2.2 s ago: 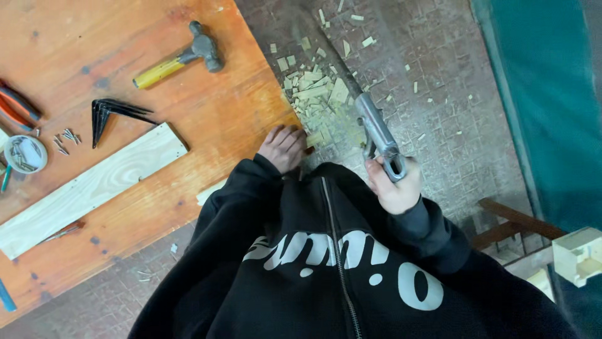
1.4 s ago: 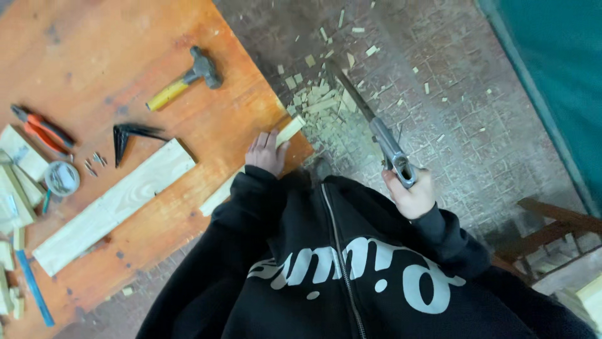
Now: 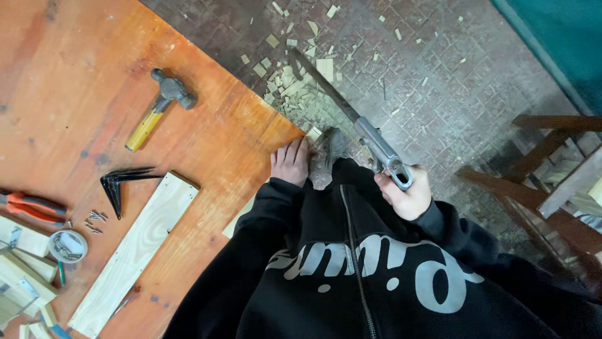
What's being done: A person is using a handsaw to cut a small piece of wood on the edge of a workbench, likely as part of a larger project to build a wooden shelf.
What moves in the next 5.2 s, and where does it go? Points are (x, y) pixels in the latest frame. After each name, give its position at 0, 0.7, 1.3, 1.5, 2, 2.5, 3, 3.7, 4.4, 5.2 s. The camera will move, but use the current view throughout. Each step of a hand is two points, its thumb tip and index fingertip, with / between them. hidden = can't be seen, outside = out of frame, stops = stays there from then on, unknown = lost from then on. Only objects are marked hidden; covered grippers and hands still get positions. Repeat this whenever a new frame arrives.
metal hacksaw: (355, 119) (338, 123) (333, 126) (332, 127) (323, 121) (306, 109) (320, 133) (336, 112) (328, 125) (304, 93)
narrow wood strip: (241, 218) (245, 212) (243, 209) (243, 208) (241, 207) (235, 202) (236, 201) stops
left hand: (306, 150)/(306, 140) (305, 146)/(298, 133) (305, 144)/(298, 132) (307, 142)/(299, 131) (308, 145)/(301, 131) (309, 144)/(300, 133) (304, 141)/(297, 132) (303, 142)/(298, 127) (302, 132)/(295, 128) (302, 142)/(301, 132)
right hand: (377, 175)/(387, 189) (371, 176)/(383, 189) (373, 179)/(385, 190) (373, 182)/(385, 192) (357, 166)/(373, 177) (338, 148)/(352, 167) (363, 173)/(369, 187) (371, 140)/(376, 172) (364, 154)/(382, 185) (336, 124)/(347, 153)

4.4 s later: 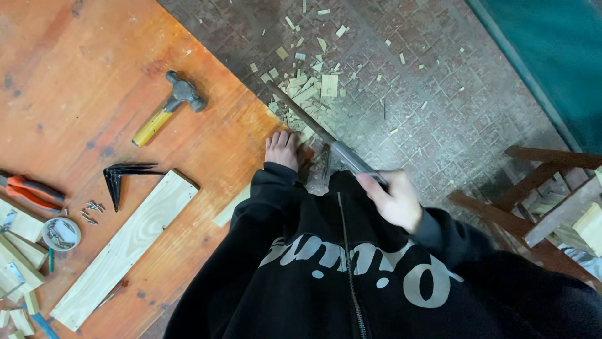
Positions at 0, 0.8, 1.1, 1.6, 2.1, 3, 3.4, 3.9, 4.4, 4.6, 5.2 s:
metal hacksaw: (328, 138) (308, 107) (329, 134) (298, 100) (305, 111) (291, 101) (312, 109) (352, 77) (378, 115) (375, 117) (368, 122)
narrow wood strip: (235, 204) (236, 202) (238, 206) (236, 201) (237, 203) (236, 205) (238, 192) (235, 197) (229, 204) (231, 214) (224, 213)
left hand: (303, 143)/(296, 139) (302, 152)/(301, 143) (307, 147)/(299, 138) (303, 149)/(299, 140) (303, 148)/(297, 139) (297, 150)/(293, 139) (310, 157)/(307, 146) (307, 149)/(305, 139) (307, 140)/(286, 138) (312, 144)/(291, 149) (309, 151)/(291, 141)
right hand: (360, 169)/(374, 199) (336, 138)/(344, 167) (362, 166)/(376, 201) (324, 129)/(332, 155) (329, 138)/(340, 165) (306, 122)/(322, 146) (329, 136)/(335, 163) (383, 124)/(372, 158) (397, 149)/(388, 175) (395, 153)/(387, 179) (389, 155)/(384, 181)

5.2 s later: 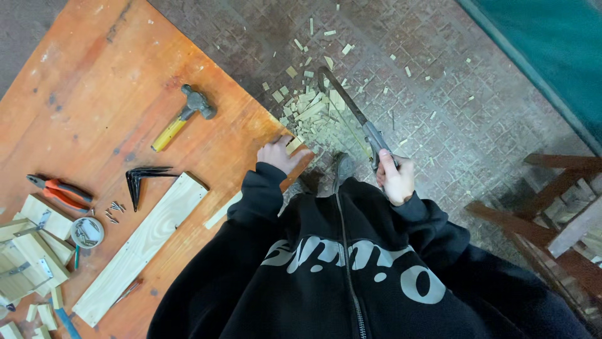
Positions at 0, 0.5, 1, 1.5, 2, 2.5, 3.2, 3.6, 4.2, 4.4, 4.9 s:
metal hacksaw: (360, 119) (362, 122) (331, 132) (321, 134) (313, 128) (298, 113) (288, 105) (279, 96) (293, 107) (285, 101) (293, 105)
left hand: (306, 148)/(291, 141) (300, 142)/(294, 132) (300, 141)/(294, 135) (300, 145)/(293, 137) (301, 145)/(294, 136) (301, 146)/(294, 135) (300, 140)/(293, 134) (295, 144)/(292, 135) (293, 143)/(291, 139) (289, 143)/(290, 136) (295, 139)/(293, 132)
right hand: (382, 149)/(378, 174) (383, 156)/(380, 181) (365, 163)/(369, 190) (354, 166)/(363, 193) (340, 155)/(354, 184) (323, 139)/(338, 168) (308, 129)/(319, 155) (295, 120)/(308, 143) (316, 131)/(326, 161) (301, 123)/(314, 147) (309, 125)/(318, 149)

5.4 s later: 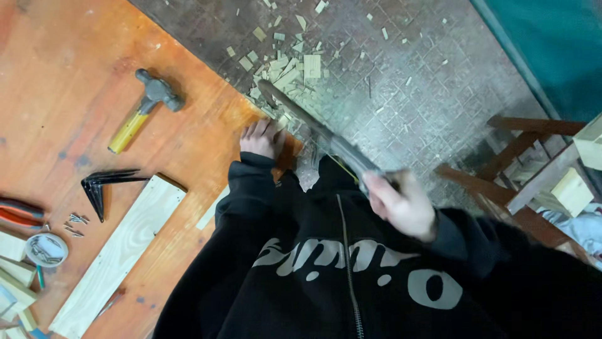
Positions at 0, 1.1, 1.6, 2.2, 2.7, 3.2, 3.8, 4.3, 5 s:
metal hacksaw: (324, 133) (273, 105) (263, 90) (260, 86) (316, 133) (298, 111) (280, 93) (313, 114) (302, 111)
narrow wood strip: (213, 210) (212, 216) (210, 210) (208, 209) (210, 209) (210, 207) (206, 218) (236, 178) (276, 123)
right hand: (359, 169)/(376, 214) (289, 128)/(306, 155) (286, 101)/(296, 131) (280, 109)/(294, 135) (341, 166)/(354, 203) (323, 148)/(332, 178) (301, 123)/(308, 149) (344, 150)/(348, 177) (336, 140)/(342, 165)

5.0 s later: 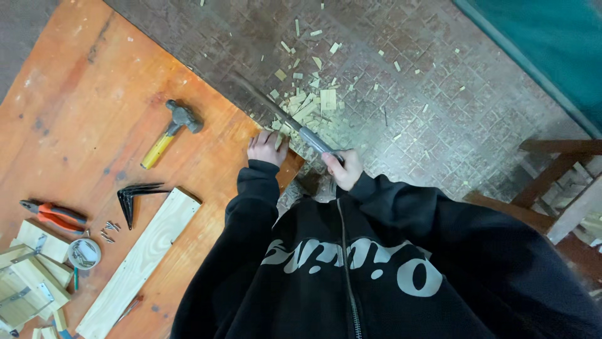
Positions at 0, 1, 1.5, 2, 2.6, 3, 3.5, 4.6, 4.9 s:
metal hacksaw: (293, 124) (330, 76) (337, 97) (338, 103) (330, 110) (329, 114) stops
narrow wood strip: (278, 140) (284, 136) (289, 133) (259, 171) (220, 221) (220, 220) (219, 220) (214, 215) (214, 215)
left hand: (284, 140)/(278, 133) (289, 136)/(280, 134) (300, 135)/(284, 122) (302, 126)/(290, 121) (302, 131)/(297, 122) (297, 133)/(296, 129) (303, 135)/(299, 128) (296, 123)/(283, 136) (293, 121)/(281, 131)
right hand: (325, 149)/(333, 173) (357, 98)/(348, 126) (368, 130)/(361, 154) (364, 134)/(360, 158) (355, 137)/(354, 161) (354, 140)/(354, 163) stops

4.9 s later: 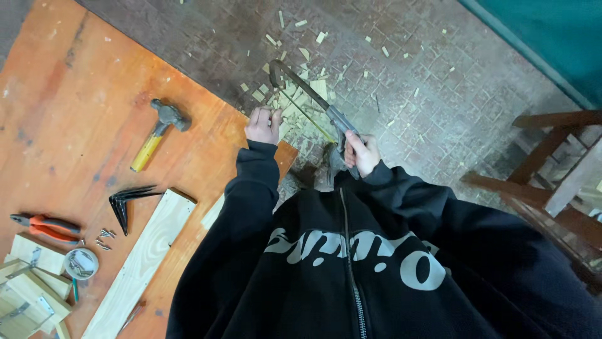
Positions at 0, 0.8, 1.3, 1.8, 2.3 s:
metal hacksaw: (322, 104) (236, 84) (165, 96) (97, 70) (52, 65)
small wood offcut: (277, 117) (236, 156) (229, 163) (175, 158) (170, 168)
left hand: (282, 110)/(271, 122) (237, 156)/(235, 162) (228, 164)/(231, 172) (175, 162)/(189, 161) (170, 169)/(182, 166)
right hand: (347, 130)/(349, 153) (289, 125)/(298, 147) (223, 124)/(245, 144) (150, 91)/(182, 90) (111, 116)/(120, 102)

